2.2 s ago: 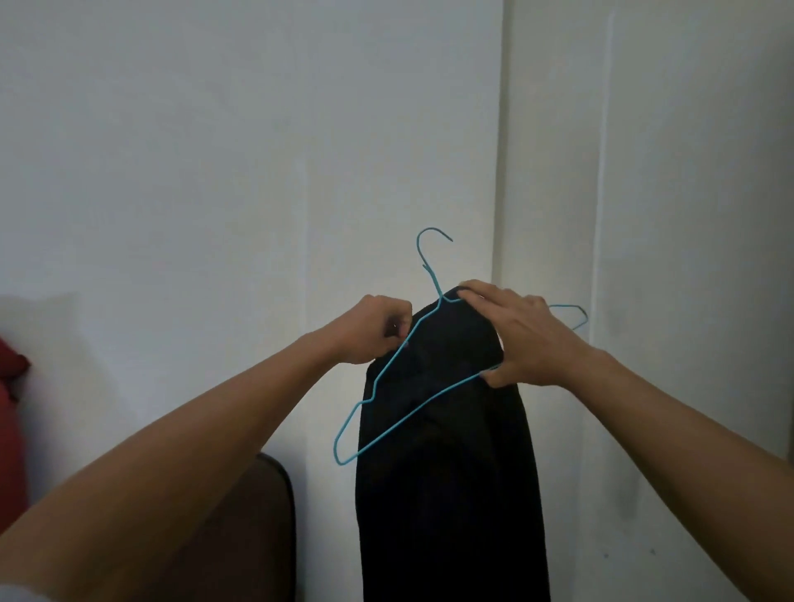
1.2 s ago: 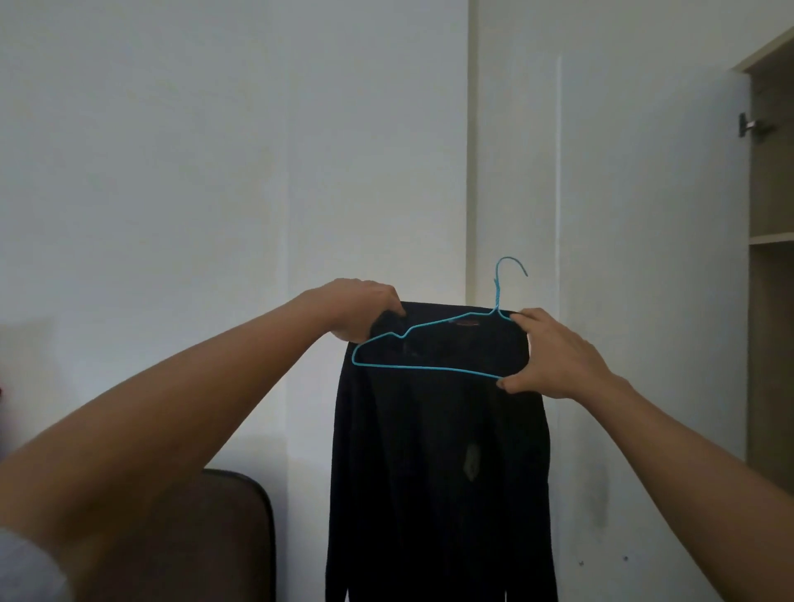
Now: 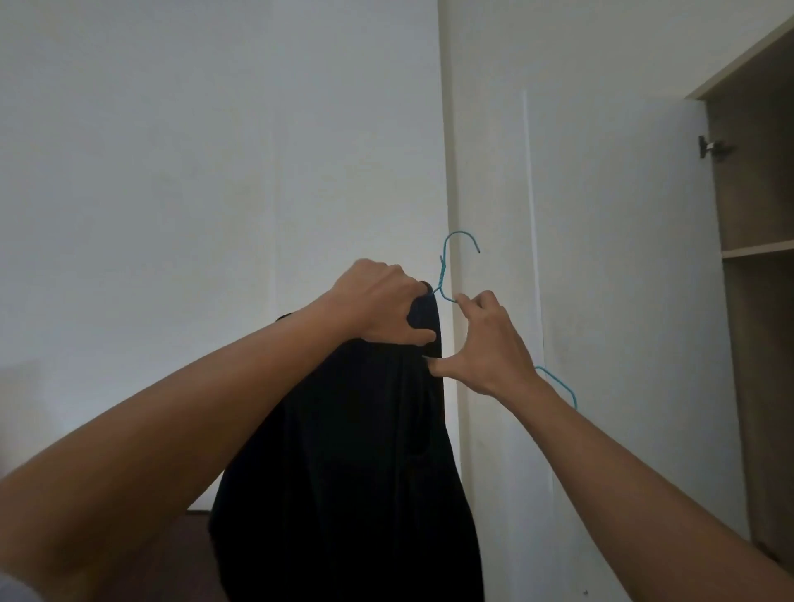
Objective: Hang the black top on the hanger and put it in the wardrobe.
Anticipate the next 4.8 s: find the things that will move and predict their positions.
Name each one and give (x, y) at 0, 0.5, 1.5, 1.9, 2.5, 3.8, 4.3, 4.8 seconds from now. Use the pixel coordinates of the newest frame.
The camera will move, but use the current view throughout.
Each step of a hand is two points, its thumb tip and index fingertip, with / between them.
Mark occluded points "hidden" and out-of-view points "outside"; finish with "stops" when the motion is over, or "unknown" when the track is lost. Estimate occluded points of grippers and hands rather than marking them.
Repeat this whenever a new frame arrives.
black long-sleeved top: (354, 472) (382, 467) (395, 460) (399, 466) (389, 462) (401, 474) (385, 471) (365, 475)
blue wire hanger: (442, 325) (430, 311) (384, 314) (376, 312) (362, 320) (358, 324) (375, 323) (378, 331)
left hand: (437, 331)/(410, 303) (414, 349)/(411, 281) (377, 358)/(371, 298) (373, 357)/(364, 300) (386, 373)/(357, 294) (359, 363)/(339, 319) (381, 363)/(361, 308) (377, 368)/(371, 305)
right hand: (419, 363)/(455, 294) (428, 354)/(458, 293) (506, 334)/(517, 316) (493, 336)/(485, 343) (496, 315)/(473, 324) (514, 343)/(506, 343) (531, 349)/(513, 357) (519, 382)/(502, 394)

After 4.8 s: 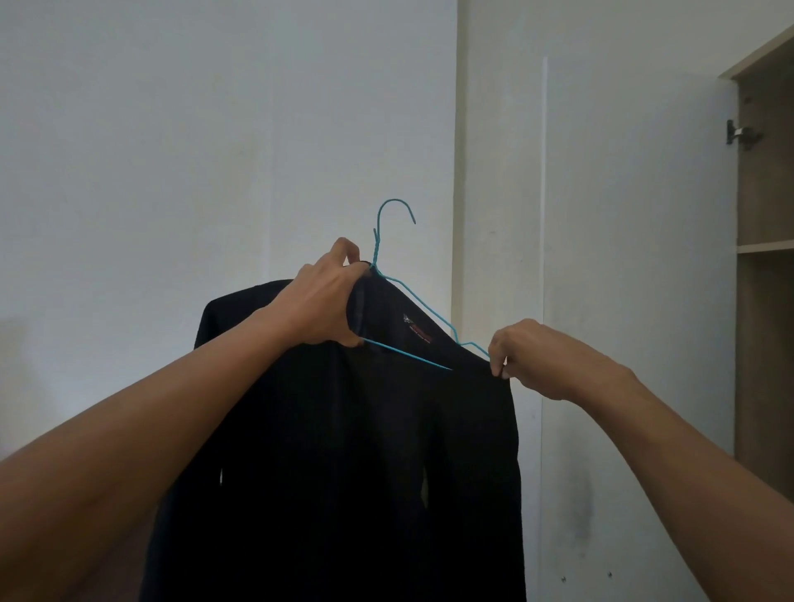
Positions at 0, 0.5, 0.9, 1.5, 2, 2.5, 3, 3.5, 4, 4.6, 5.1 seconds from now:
black long-sleeved top: (347, 453) (387, 473) (432, 476) (460, 466) (444, 436) (425, 440) (546, 443) (729, 488) outside outside outside
blue wire hanger: (370, 305) (385, 322) (422, 315) (491, 308) (456, 292) (453, 295) (579, 280) (770, 322) outside outside outside
left hand: (366, 343)/(364, 277) (392, 292)/(386, 306) (435, 289)/(423, 291) (402, 337)/(409, 292) (355, 335)/(355, 325) (422, 350)/(429, 283) (541, 340)/(544, 261) (715, 374)/(711, 301) outside outside outside
right hand: (515, 367)/(496, 378) (461, 325)/(445, 332) (436, 301)/(430, 285) (504, 284)/(499, 283) (473, 271)/(471, 278) (477, 275)/(478, 272) (604, 365)/(634, 259) (788, 395)/outside outside outside outside

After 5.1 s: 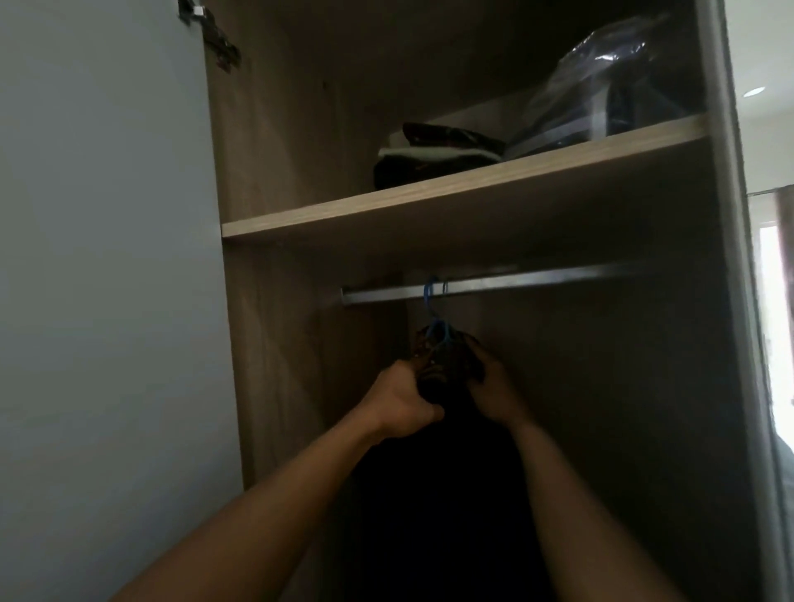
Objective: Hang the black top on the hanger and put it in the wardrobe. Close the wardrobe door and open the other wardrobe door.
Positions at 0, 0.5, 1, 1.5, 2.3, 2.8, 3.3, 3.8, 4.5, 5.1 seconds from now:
black long-sleeved top: (447, 509) (432, 500) (372, 501) (376, 546) outside outside hidden hidden hidden hidden
blue wire hanger: (445, 344) (423, 349) (364, 350) (365, 359) (363, 374) (363, 374) hidden hidden hidden hidden
white wardrobe door: (112, 298) (112, 298) (112, 298) (112, 298) (112, 298) outside (244, 569) (462, 426) (479, 426) hidden
left hand: (438, 411)/(437, 375) (411, 410)/(415, 373) (349, 406)/(356, 374) (345, 435)/(337, 367) unknown
right hand: (456, 371)/(454, 339) (426, 335)/(417, 303) (371, 347)/(365, 321) (378, 379)/(376, 339) unknown

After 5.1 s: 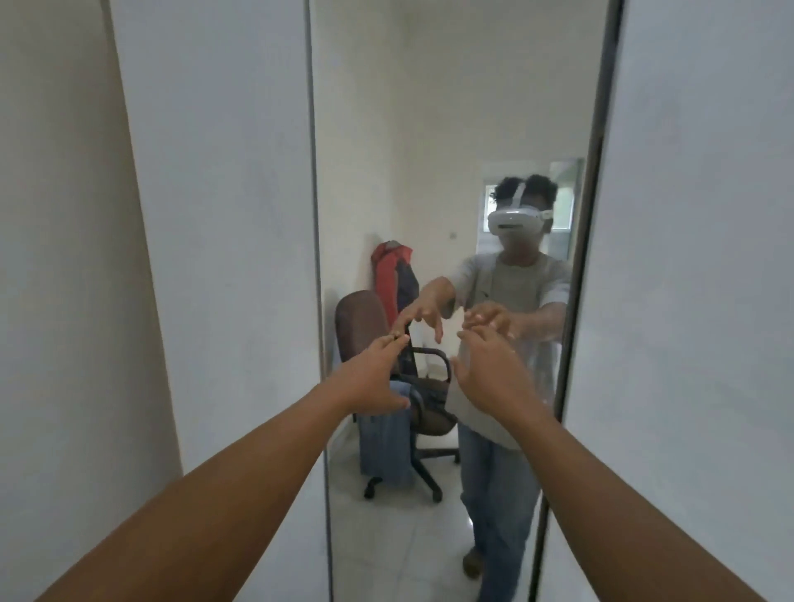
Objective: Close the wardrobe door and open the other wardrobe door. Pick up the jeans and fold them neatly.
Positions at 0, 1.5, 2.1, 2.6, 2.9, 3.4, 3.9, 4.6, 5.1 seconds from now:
white wardrobe door: (695, 298) outside outside outside outside hidden hidden hidden hidden
left hand: (412, 401)/(409, 330) outside/(584, 554) outside unknown
right hand: (453, 357)/(458, 334) outside outside unknown

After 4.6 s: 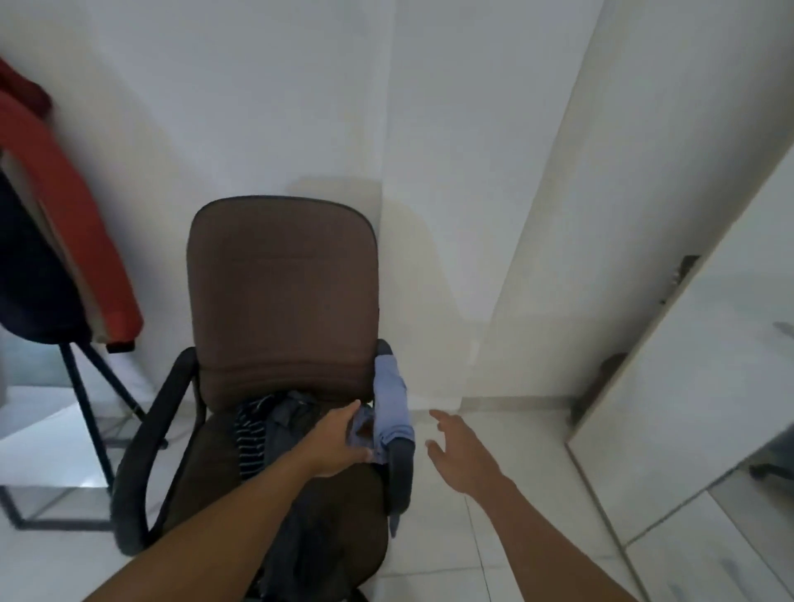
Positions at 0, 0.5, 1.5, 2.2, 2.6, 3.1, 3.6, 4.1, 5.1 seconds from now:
blue jeans: (388, 407) (388, 407) (389, 423) (382, 430) (400, 414) (381, 238) (413, 115) (490, 113) (561, 34)
left hand: (369, 454)/(364, 408) (364, 406)/(339, 388) (382, 407)/(359, 422) (357, 411)/(324, 418) (351, 364)/(321, 339) (332, 132)/(316, 39) outside outside unknown
right hand: (429, 439)/(434, 409) (387, 381)/(381, 366) (369, 384)/(368, 368) (381, 398)/(359, 382) (380, 340)/(384, 336) (408, 81)/(407, 25) outside outside outside

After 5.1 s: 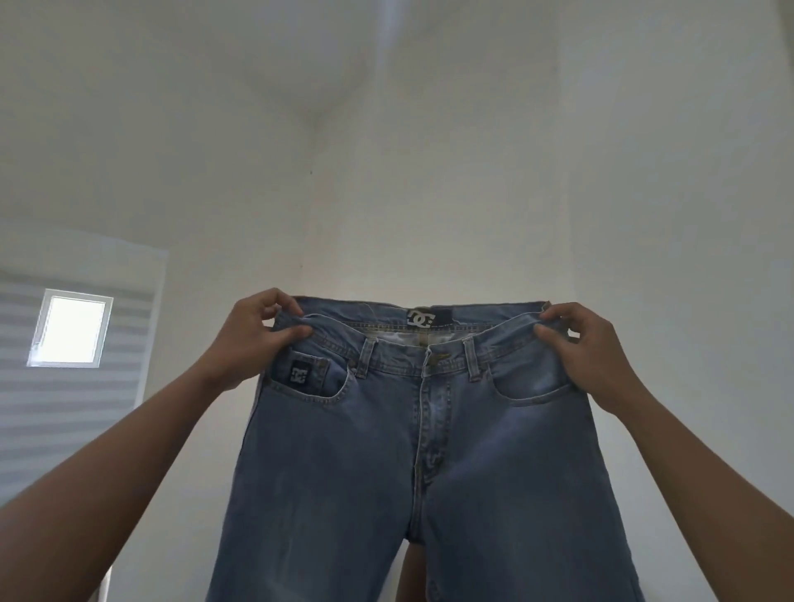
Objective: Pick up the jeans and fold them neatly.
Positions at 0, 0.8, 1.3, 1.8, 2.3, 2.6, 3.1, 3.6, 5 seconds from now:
blue jeans: (424, 459) (410, 451) (410, 453) (433, 454) (445, 451) (454, 444) (425, 430) (401, 435) (446, 453)
left hand: (309, 329)/(301, 318) (308, 332)/(319, 320) (310, 344)/(322, 330) (421, 312)/(426, 285) (399, 337)/(387, 320) (404, 368)/(412, 347) (413, 320)/(413, 288) (382, 304)/(384, 280) (381, 340)/(364, 295)
right hand: (535, 327)/(538, 322) (523, 352)/(523, 335) (511, 341)/(500, 335) (437, 294)/(423, 313) (475, 306)/(465, 278) (476, 294)/(479, 263) (498, 357)/(487, 321) (468, 405)/(455, 389) (476, 353)/(486, 322)

